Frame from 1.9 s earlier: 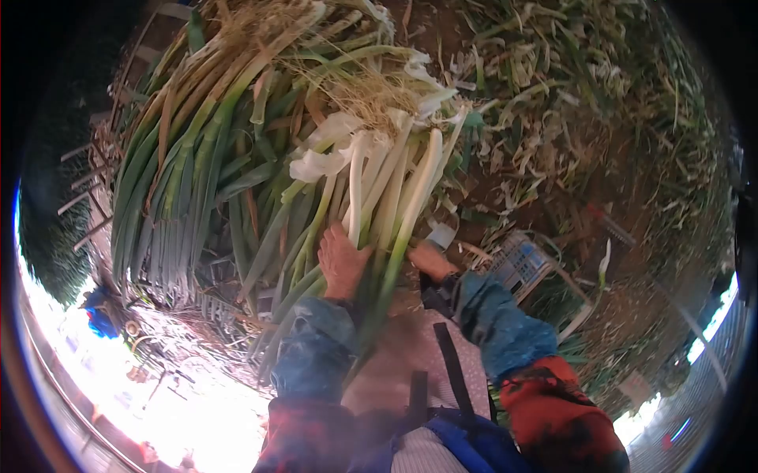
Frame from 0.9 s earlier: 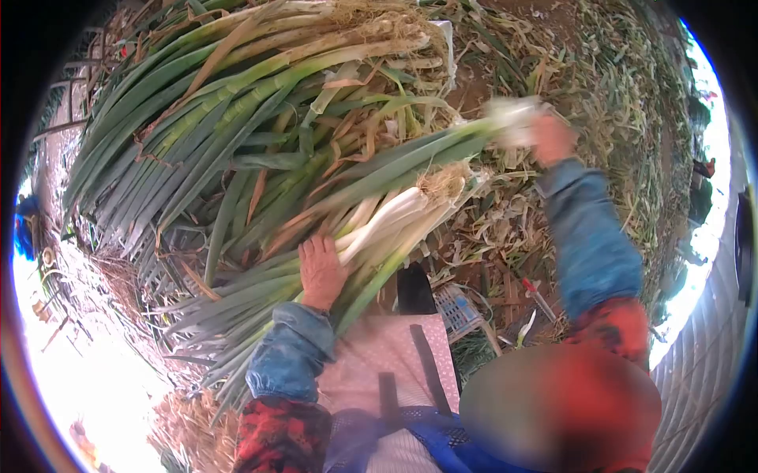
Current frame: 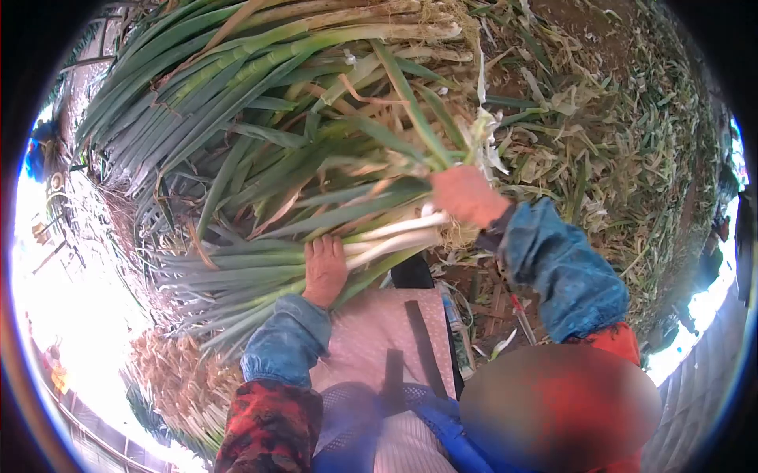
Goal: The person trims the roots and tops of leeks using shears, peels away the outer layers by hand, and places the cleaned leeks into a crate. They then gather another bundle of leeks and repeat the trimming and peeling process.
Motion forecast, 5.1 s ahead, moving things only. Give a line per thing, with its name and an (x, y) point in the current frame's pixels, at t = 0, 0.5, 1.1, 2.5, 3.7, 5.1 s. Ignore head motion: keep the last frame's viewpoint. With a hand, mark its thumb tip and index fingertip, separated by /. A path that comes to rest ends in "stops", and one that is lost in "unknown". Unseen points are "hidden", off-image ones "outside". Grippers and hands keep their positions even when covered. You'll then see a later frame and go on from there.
bunch of peeled leeks: (338, 251) (343, 243) (352, 241) (350, 242) (352, 246) (349, 249)
handful of outer leek leaves: (420, 171) (648, 143) hidden hidden hidden hidden
left hand: (339, 256)/(336, 242) (349, 264)/(340, 247) (370, 265)/(354, 220) (375, 269)/(357, 225) (363, 255)/(339, 232) (365, 258)/(342, 227)
right hand: (438, 195)/(442, 188) (638, 147)/(651, 125) (464, 182)/(466, 179) (507, 153)/(505, 146) (568, 148)/(574, 144) (480, 101)/(480, 98)

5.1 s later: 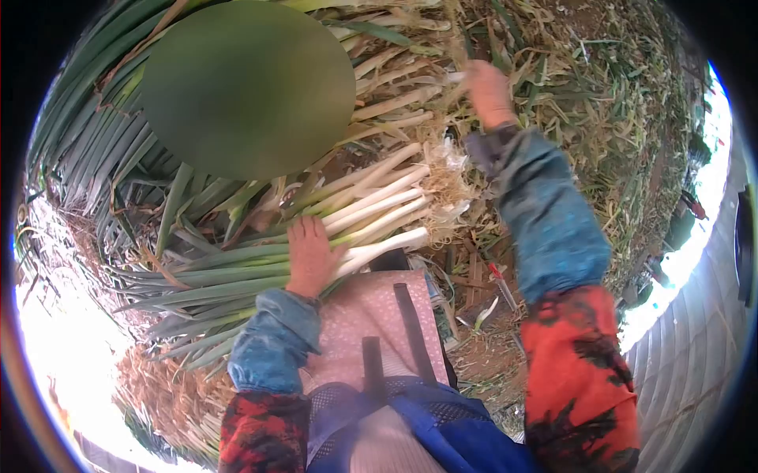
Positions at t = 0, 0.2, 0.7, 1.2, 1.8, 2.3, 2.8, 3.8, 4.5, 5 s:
bunch of peeled leeks: (326, 239) (330, 230) (334, 231) (337, 227) (341, 224) (339, 228) (336, 232) (338, 233) (353, 235) (353, 235)
left hand: (344, 246)/(316, 215) (345, 224)/(314, 191) (340, 216)/(317, 189) (341, 217)/(314, 189) (344, 229)/(321, 198) (343, 230)/(322, 199) (346, 238)/(322, 204) (331, 244)/(311, 201) (352, 268)/(347, 218) (347, 267)/(344, 214)
right hand: (462, 71)/(461, 68) (445, 139)/(464, 143) (445, 169)/(458, 158) (468, 146)/(477, 156) (449, 168)/(449, 165) (483, 156)/(486, 157) (415, 158)/(421, 155) (454, 232)/(458, 222) (430, 211)/(437, 205) (493, 224)/(491, 219)

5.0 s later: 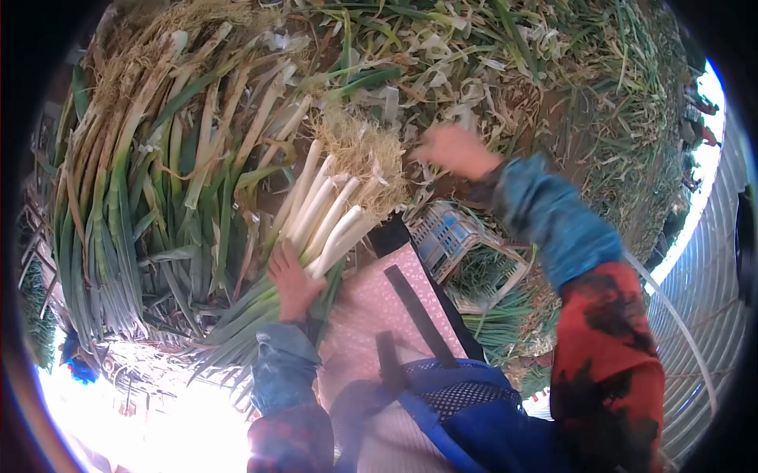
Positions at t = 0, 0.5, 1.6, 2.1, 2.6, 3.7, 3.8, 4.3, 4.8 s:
bunch of peeled leeks: (306, 251) (300, 258) (289, 262) (296, 252) (293, 256) (303, 259) (307, 259) (316, 242) (289, 239)
left hand: (318, 279)/(285, 239) (311, 277)/(282, 236) (289, 293)/(267, 255) (303, 286)/(288, 256) (297, 284)/(289, 250) (294, 339)/(271, 325) (306, 368)/(304, 360) (298, 319)/(303, 303) (293, 322)/(303, 317)
right hand: (433, 158)/(432, 150) (379, 222)/(374, 230) (276, 318)/(280, 303) (360, 227)/(375, 206) (457, 81)/(456, 80) (265, 275)/(256, 245) (267, 272)/(258, 242) (277, 252)/(283, 235) (262, 253)/(274, 243)

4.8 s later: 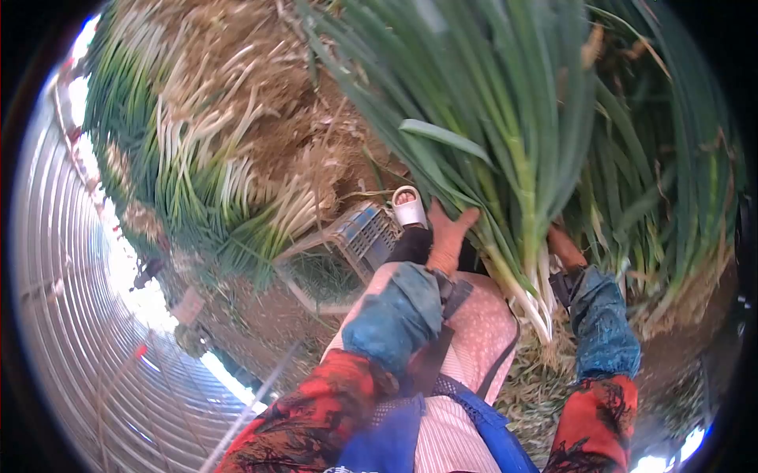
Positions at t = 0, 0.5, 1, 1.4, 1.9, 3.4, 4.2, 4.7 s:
bunch of peeled leeks: (515, 213) (522, 209) (482, 246) (330, 248) (255, 234) (266, 231) stops
metal shears with hose: hidden hidden hidden hidden hidden (330, 232) (276, 282) (181, 321)
left hand: (476, 210)/(451, 190) (450, 222)/(468, 213) (387, 283)/(421, 281) (251, 296)/(271, 284) (236, 280)/(252, 269) (335, 235)/(333, 229) (287, 285)/(281, 281) (163, 298)/(160, 295)
right hand: (545, 221)/(535, 224) (545, 220)/(533, 222) (479, 320)/(471, 317) (218, 338)/(254, 320) (183, 271)/(185, 245) (391, 286)/(405, 274) (220, 256)/(235, 251) (206, 370)/(221, 351)

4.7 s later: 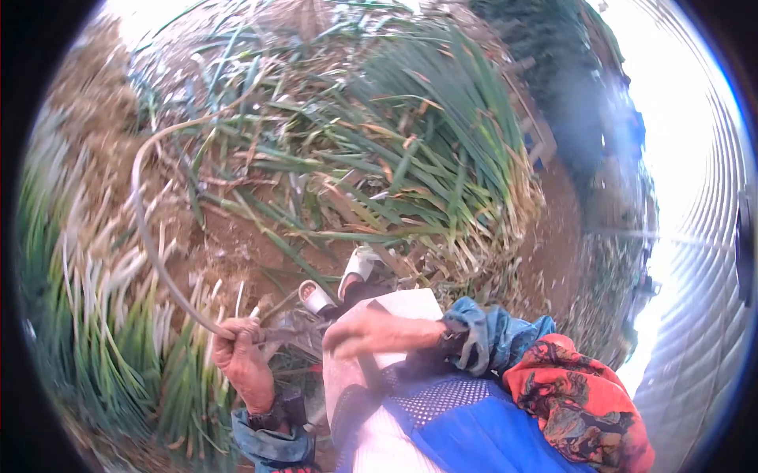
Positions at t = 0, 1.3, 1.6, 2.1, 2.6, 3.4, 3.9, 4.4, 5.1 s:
metal shears with hose: (282, 339) (484, 149) (461, 161) (461, 230) (418, 222) (404, 255) (416, 258) (408, 247) (381, 145)
wooden folding stool: (358, 422) (358, 422) (358, 422) (358, 422) (358, 422) (358, 422) (349, 421) (376, 427) (425, 351)
leek leaf with white end: (348, 427) (348, 427) (348, 427) (348, 427) (348, 427) (404, 440) hidden hidden hidden
left hand: (248, 331)/(243, 329) (443, 185)/(444, 175) (418, 185)/(415, 178) (429, 226)/(427, 220) (386, 219)/(388, 213) (387, 260)/(388, 251) (404, 272)/(403, 260) (393, 261)/(394, 255) (356, 146)/(355, 141)
right hand: (338, 360)/(329, 350) (489, 177)/(465, 180) (396, 326)/(389, 327) (266, 363)/(264, 363) (325, 412)/(321, 420) (405, 446)/(407, 448) (336, 412)/(329, 406) (373, 422)/(368, 416) (437, 394)/(443, 393)

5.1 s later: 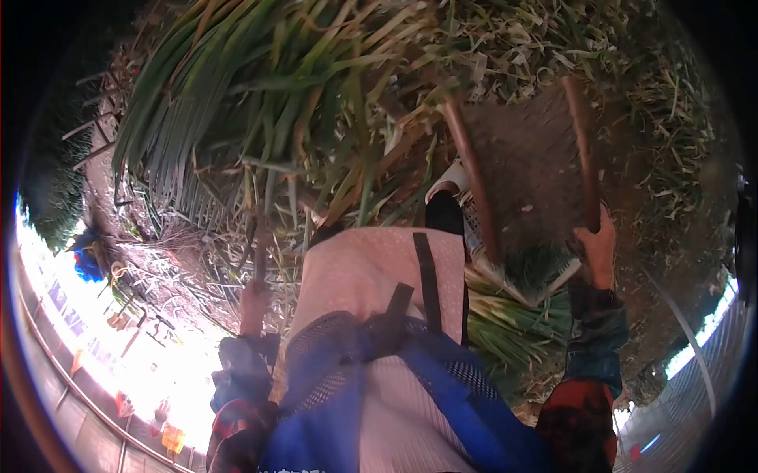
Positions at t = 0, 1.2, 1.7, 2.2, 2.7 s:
metal shears with hose: (256, 246) (169, 244) (199, 217) (241, 183) (294, 205)
wooden folding stool: (525, 171) (406, 309) (353, 301) hidden hidden
left hand: (267, 288)/(264, 283) (173, 286)/(171, 284) (188, 277)/(191, 268) (241, 260)/(240, 242) (273, 239)/(276, 222)
right hand: (580, 227)/(590, 200) (401, 364)/(404, 358) (339, 330)/(341, 329) (363, 266)/(365, 262) (359, 223)/(361, 218)

